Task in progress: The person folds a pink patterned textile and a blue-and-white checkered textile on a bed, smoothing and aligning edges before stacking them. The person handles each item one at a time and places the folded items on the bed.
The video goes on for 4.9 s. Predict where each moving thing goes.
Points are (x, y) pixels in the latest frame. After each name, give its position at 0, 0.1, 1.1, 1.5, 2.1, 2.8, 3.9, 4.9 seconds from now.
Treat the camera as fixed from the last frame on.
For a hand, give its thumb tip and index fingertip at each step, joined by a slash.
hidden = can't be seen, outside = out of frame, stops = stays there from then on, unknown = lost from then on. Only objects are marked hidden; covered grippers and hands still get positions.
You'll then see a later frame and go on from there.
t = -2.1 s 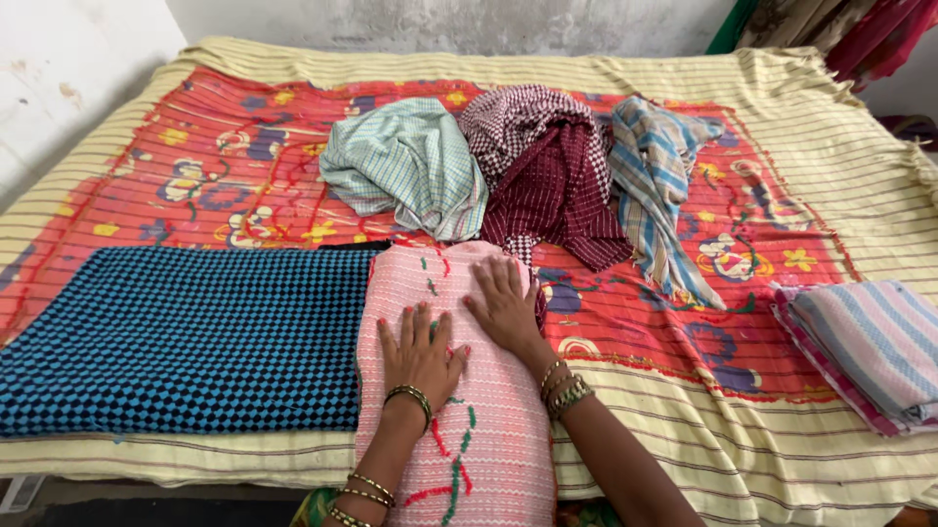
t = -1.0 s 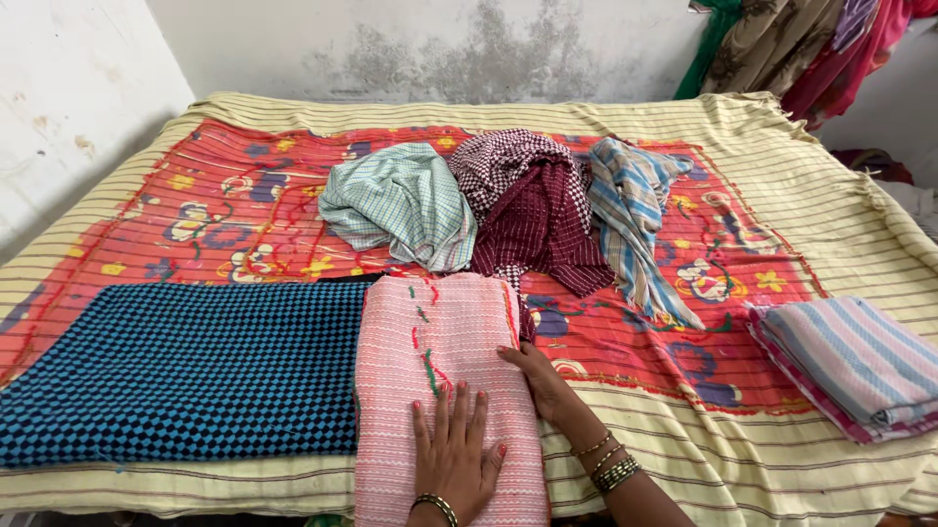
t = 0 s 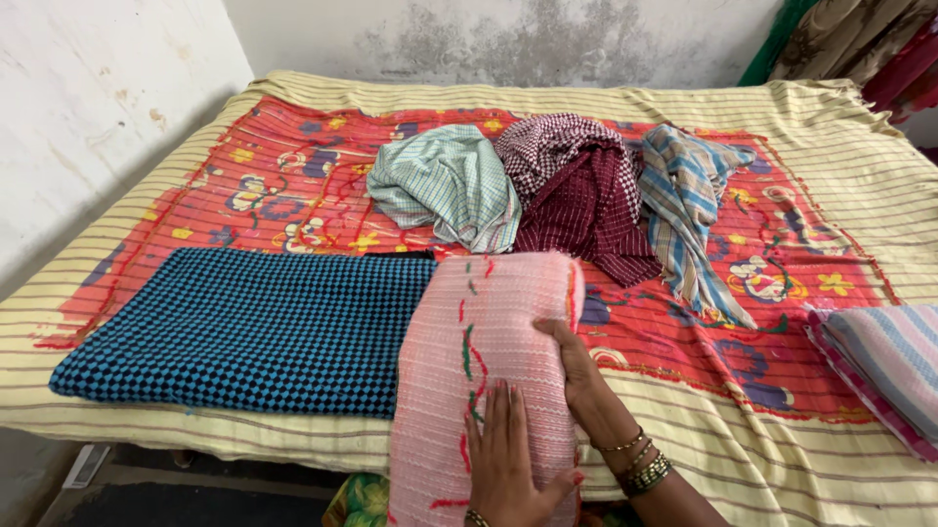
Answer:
pink embroidered textile: (487, 384) (490, 380) (369, 164) (271, 317) (265, 315) (255, 233) (253, 341) (288, 333)
left hand: (580, 468)/(510, 385) (589, 474)/(510, 390) (122, 157)/(120, 123) (61, 352)/(80, 343) (223, 382)/(237, 313) (145, 251)/(154, 219) (183, 332)/(192, 307) (437, 368)/(404, 323)
right hand: (539, 321)/(525, 325) (548, 316)/(530, 316) (479, 150)/(475, 151) (343, 423)/(335, 423) (375, 374)/(361, 285) (335, 226)/(314, 199) (297, 357)/(297, 320) (517, 343)/(534, 307)

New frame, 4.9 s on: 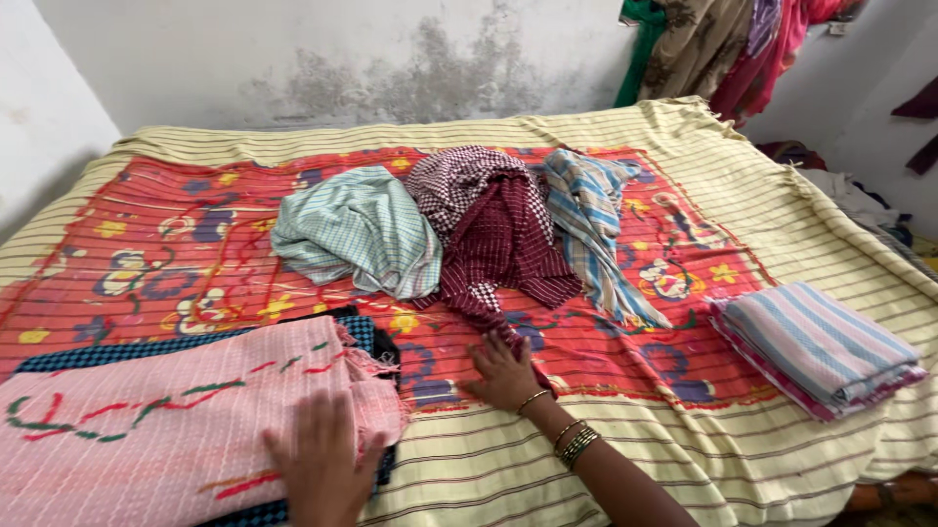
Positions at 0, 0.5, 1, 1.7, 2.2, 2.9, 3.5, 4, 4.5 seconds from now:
maroon and white checkered cloth: (488, 234) (509, 219) (516, 205) (510, 210) (508, 196) (514, 179) (509, 188) (507, 199) (507, 210)
left hand: (381, 436)/(337, 394) (504, 360)/(474, 327) (498, 325)/(472, 303) (460, 312)/(453, 294) (459, 308)/(467, 291) (480, 283)/(473, 261) (458, 288)/(459, 286) (465, 282)/(473, 293) (514, 306)/(502, 321)
right hand: (462, 387)/(474, 344) (493, 349)/(502, 310) (506, 310)/(500, 296) (508, 295)/(503, 287) (531, 270)/(527, 248) (499, 263)/(496, 253) (509, 258)/(508, 248) (545, 255)/(541, 248) (556, 251)/(537, 242)

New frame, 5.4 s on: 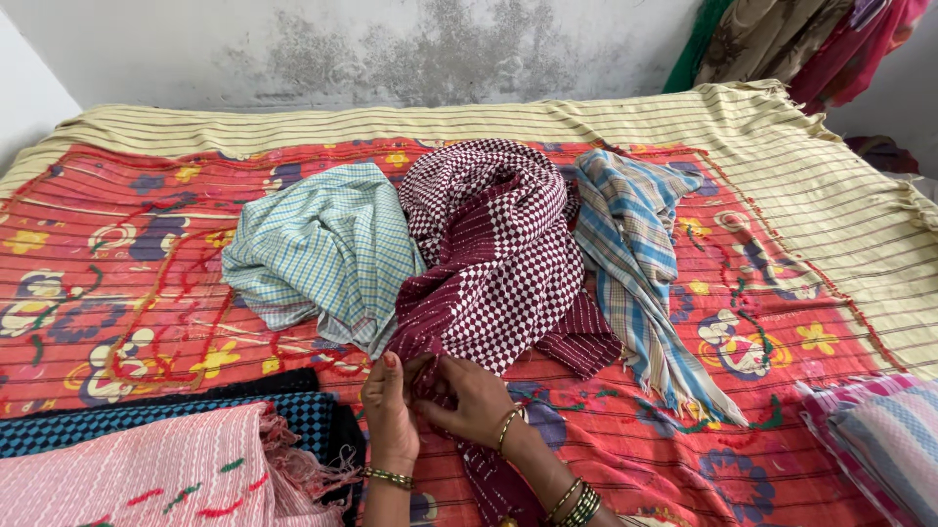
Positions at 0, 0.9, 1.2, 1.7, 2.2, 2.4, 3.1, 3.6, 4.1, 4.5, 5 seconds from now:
left hand: (392, 356)/(413, 365) (396, 353)/(408, 352) (413, 355)/(400, 334) (456, 366)/(440, 331) (401, 357)/(396, 364) (426, 362)/(422, 364) (416, 367)/(408, 351) (427, 366)/(363, 333) (439, 368)/(388, 335) (433, 368)/(397, 337) (434, 370)/(407, 340)
right hand: (426, 408)/(442, 382) (486, 340)/(476, 346) (499, 328)/(488, 326) (453, 354)/(449, 361) (498, 356)/(486, 330) (522, 356)/(545, 311) (456, 378)/(464, 316) (504, 336)/(492, 330) (605, 334)/(621, 324) (608, 315)/(608, 312) (578, 312)/(576, 305)

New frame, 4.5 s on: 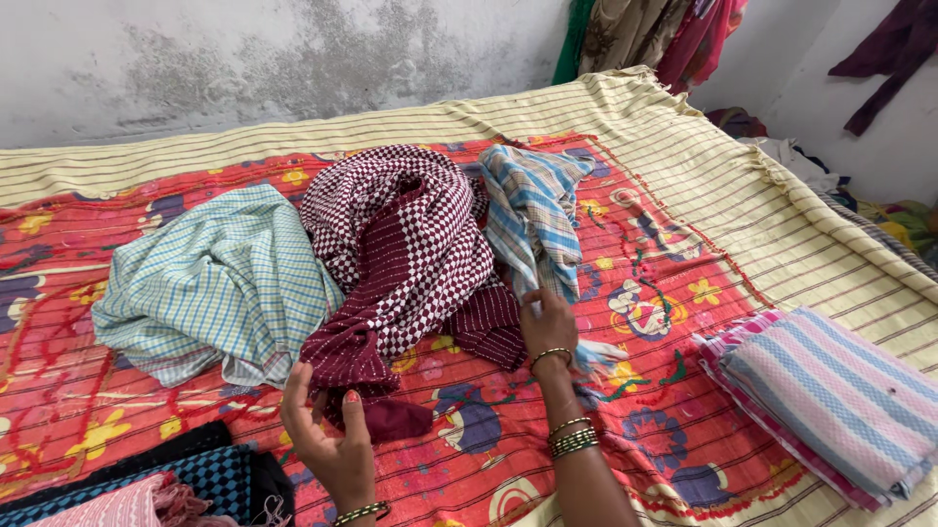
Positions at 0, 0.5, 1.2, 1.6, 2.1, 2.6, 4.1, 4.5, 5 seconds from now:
blue and white plaid cloth: (535, 237) (532, 246) (537, 248) (525, 271) (515, 282) (508, 289) (486, 331) stops
left hand: (352, 389)/(308, 365) (353, 391)/(320, 366) (359, 392)/(348, 372) (378, 391)/(367, 367) (401, 396)/(382, 361) (411, 406)/(400, 364) (379, 392)/(373, 371) (380, 391)/(371, 370) (372, 398)/(372, 365)
right hand: (529, 302)/(530, 300) (500, 304)/(498, 298) (518, 300)/(503, 305) (445, 343)/(425, 346) (414, 377)/(398, 381) (390, 419)/(377, 418) (488, 329)/(498, 310) (526, 325)/(517, 308) (523, 309)/(512, 314)

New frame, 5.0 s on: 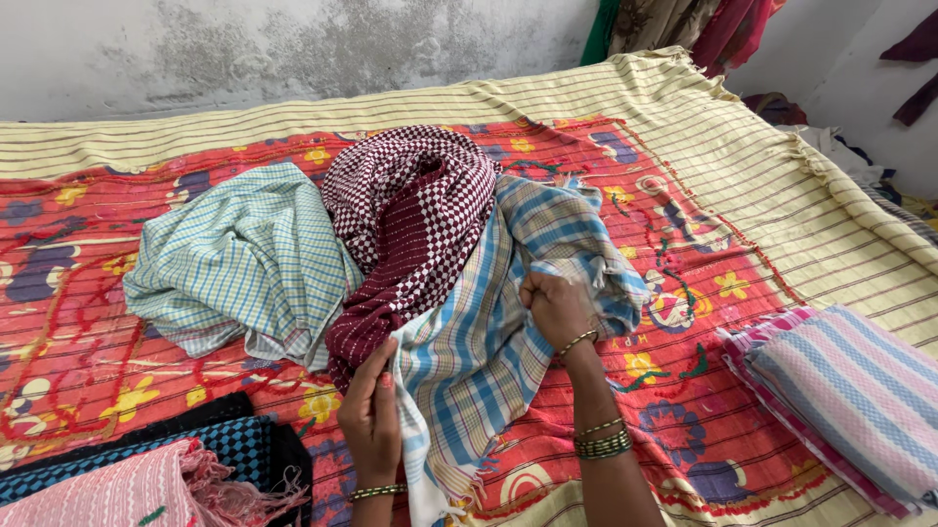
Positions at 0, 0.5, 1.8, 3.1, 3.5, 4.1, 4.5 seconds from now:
blue and white plaid cloth: (506, 315) (533, 306) (530, 297) (525, 308) (517, 306) (518, 298) (523, 299)
left hand: (387, 376)/(387, 344) (463, 406)/(434, 355) (412, 377)/(408, 360) (430, 379)/(394, 354) (366, 389)/(357, 375) (347, 399)/(361, 387) (324, 391)/(336, 380)
right hand: (540, 294)/(528, 299) (482, 362)/(489, 364) (464, 331)/(467, 314) (416, 404)/(417, 389) (422, 386)/(416, 357) (467, 324)/(457, 301) (464, 306)/(461, 300)

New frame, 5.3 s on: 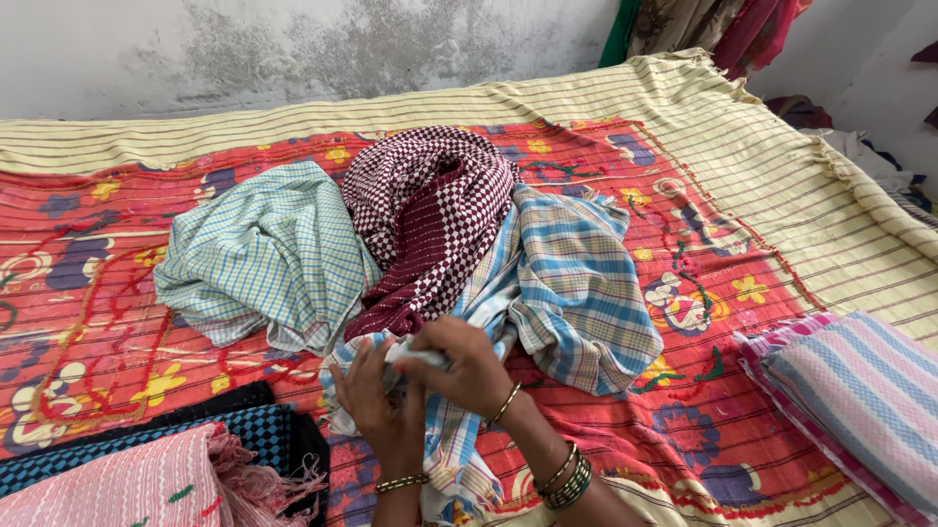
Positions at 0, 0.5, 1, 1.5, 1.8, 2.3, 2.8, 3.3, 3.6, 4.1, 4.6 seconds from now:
blue and white plaid cloth: (531, 307) (531, 306) (504, 308) (529, 306) (526, 306) (532, 295) (503, 303) (502, 318) (522, 308) (494, 311) (494, 308)
left hand: (417, 367)/(388, 345) (358, 373)/(353, 360) (346, 377)/(348, 367) (436, 382)/(398, 345) (430, 386)/(398, 352) (405, 378)/(399, 358) (349, 379)/(343, 362) (363, 370)/(349, 352) (442, 378)/(390, 343) (424, 380)/(410, 366) (368, 370)/(348, 355)
right hand: (399, 367)/(419, 354) (444, 333)/(442, 319) (537, 281)/(538, 265) (415, 358)/(434, 354) (401, 371)/(423, 363) (479, 301)/(480, 288) (604, 254)/(611, 244) (496, 295)/(503, 286) (432, 357)/(437, 339) (507, 293)/(497, 289) (574, 256)/(579, 247)

